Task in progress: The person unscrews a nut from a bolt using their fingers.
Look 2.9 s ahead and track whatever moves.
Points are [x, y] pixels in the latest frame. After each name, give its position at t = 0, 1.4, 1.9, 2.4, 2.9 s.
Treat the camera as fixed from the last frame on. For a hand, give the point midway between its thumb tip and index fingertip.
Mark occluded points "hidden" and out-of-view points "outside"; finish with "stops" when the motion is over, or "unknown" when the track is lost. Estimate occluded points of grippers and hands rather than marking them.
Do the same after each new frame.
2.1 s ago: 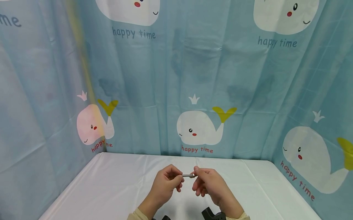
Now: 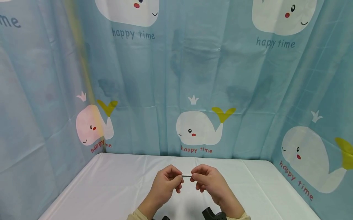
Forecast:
silver metal bolt: [186, 176] [176, 187] [177, 192] stops
small metal nut: [192, 175] [208, 184] hidden hidden hidden
left hand: [179, 178] [169, 188] [168, 193] stops
right hand: [188, 175] [206, 184] [205, 193] stops

